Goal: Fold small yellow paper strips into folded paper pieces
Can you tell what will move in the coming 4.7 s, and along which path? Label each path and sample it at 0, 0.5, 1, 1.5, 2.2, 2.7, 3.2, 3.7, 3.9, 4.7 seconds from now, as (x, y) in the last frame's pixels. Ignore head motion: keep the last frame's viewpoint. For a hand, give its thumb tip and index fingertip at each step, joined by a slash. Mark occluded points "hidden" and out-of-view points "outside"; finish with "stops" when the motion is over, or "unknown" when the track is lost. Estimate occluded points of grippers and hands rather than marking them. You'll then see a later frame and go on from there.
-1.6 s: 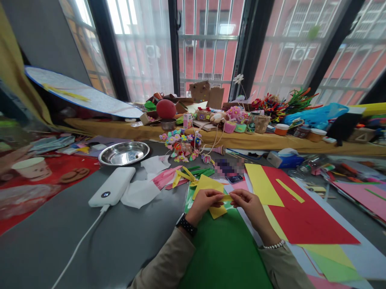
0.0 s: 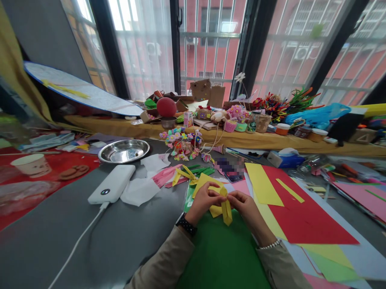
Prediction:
folded yellow paper strip: (226, 206) (226, 206) (227, 207) (227, 208) (223, 202) (223, 202) (222, 200) (220, 196) (220, 192) (223, 196)
left hand: (227, 199)/(220, 189) (228, 200)/(222, 189) (228, 201)/(222, 190) (228, 202)/(220, 187) (224, 194)/(214, 186) (223, 194)/(212, 186) (222, 191)/(209, 186) (218, 188)/(206, 184) (221, 190)/(209, 185) (225, 197)/(215, 187)

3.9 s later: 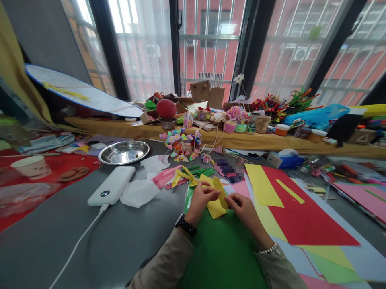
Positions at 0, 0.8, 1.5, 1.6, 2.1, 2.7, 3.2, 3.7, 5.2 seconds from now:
folded yellow paper strip: (220, 193) (223, 197) (218, 192) (219, 192) (220, 194) (221, 201) (225, 209) (221, 204) (224, 198)
left hand: (221, 191)/(209, 186) (225, 198)/(215, 188) (221, 192)/(209, 186) (220, 191)/(208, 186) (221, 192)/(209, 186) (225, 196)/(213, 187) (230, 206)/(219, 194) (225, 197)/(217, 187) (224, 195)/(225, 196)
right hand: (226, 198)/(226, 204) (225, 199)/(226, 206) (225, 200)/(224, 205) (226, 200)/(225, 206) (226, 199)/(224, 205) (227, 198)/(227, 201) (229, 197)/(227, 202) (229, 195)/(229, 199) (231, 196)/(229, 195)

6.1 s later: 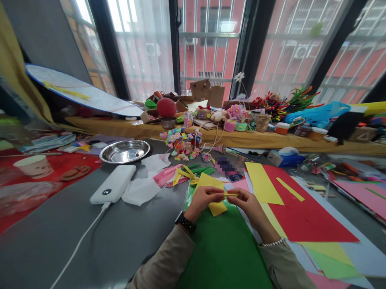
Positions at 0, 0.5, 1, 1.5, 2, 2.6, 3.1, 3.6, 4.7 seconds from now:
left hand: (225, 195)/(225, 192) (224, 194)/(222, 192) (226, 193)/(225, 189) (224, 191)/(225, 190) (224, 193)/(224, 189) (222, 188)/(221, 188) (222, 188)/(221, 189) (226, 194)/(225, 195) (225, 192)/(224, 189)
right hand: (229, 198)/(229, 192) (230, 193)/(231, 190) (238, 189)/(237, 185) (234, 192)/(231, 190) (232, 193)/(230, 190) (234, 191)/(232, 189) (237, 190)/(235, 191) (233, 193)/(232, 194) (233, 193)/(233, 195)

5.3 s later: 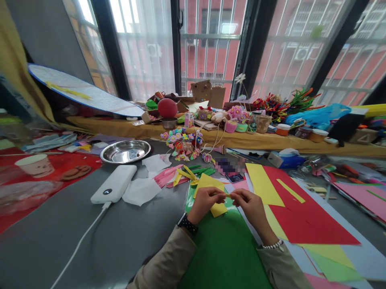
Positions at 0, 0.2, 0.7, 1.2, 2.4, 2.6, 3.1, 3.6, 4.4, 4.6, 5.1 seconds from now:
small yellow paper rectangle: (218, 209) (218, 209) (218, 209) (218, 209) (218, 209) (218, 206) (216, 194) (230, 178) (219, 183) (221, 184) (219, 187)
left hand: (227, 194)/(227, 195) (225, 192)/(227, 194) (221, 189)/(221, 191) (224, 194)/(224, 195) (216, 187)/(212, 171) (220, 193)/(216, 173) (207, 188)/(213, 175) (210, 185)/(208, 170) (215, 183)/(207, 175) (218, 185)/(213, 181) (217, 185)/(216, 187)
right hand: (233, 194)/(231, 196) (234, 193)/(232, 196) (236, 191)/(234, 193) (235, 193)/(231, 193) (220, 216)/(219, 203) (220, 217)/(219, 205) (225, 207)/(219, 204) (240, 188)/(240, 185) (231, 193)/(227, 192) (232, 192)/(229, 184) (233, 199)/(224, 185)

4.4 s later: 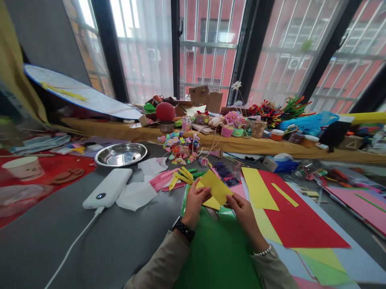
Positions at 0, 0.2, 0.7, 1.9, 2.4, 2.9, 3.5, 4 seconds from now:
small yellow paper rectangle: (216, 187) (218, 189) (216, 192) (229, 214) (230, 216) (232, 218) (225, 208) (224, 205)
left hand: (211, 188)/(204, 180) (214, 190)/(210, 186) (214, 190)/(213, 191) (228, 204)/(229, 210) (229, 206)/(231, 209) (230, 209)/(231, 214) (224, 197)/(223, 201) (221, 195)/(221, 200)
right hand: (228, 197)/(223, 196) (228, 197)/(226, 188) (229, 203)/(221, 189) (228, 198)/(224, 197) (228, 199)/(226, 201) (227, 199)/(229, 207) (225, 201)/(223, 205) (223, 203)/(222, 208)

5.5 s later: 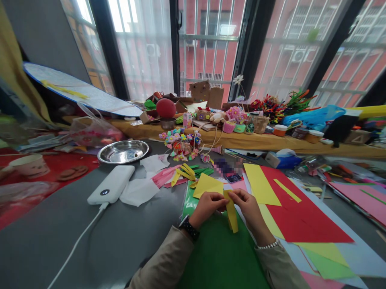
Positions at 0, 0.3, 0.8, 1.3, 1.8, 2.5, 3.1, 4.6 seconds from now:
small yellow paper rectangle: (231, 210) (232, 212) (232, 214) (224, 197) (221, 193) (220, 191) (227, 204) (230, 209)
left hand: (230, 200)/(229, 204) (231, 202)/(230, 207) (232, 205)/(231, 208) (222, 190)/(221, 194) (221, 190)/(219, 195) (223, 191)/(221, 194) (230, 203)/(223, 208) (225, 196)/(222, 196)
right hand: (230, 194)/(229, 195) (231, 193)/(228, 193) (230, 193)/(230, 196) (225, 197)/(223, 202) (225, 198)/(223, 201) (226, 196)/(228, 205) (229, 193)/(228, 199) (227, 196)/(225, 199)

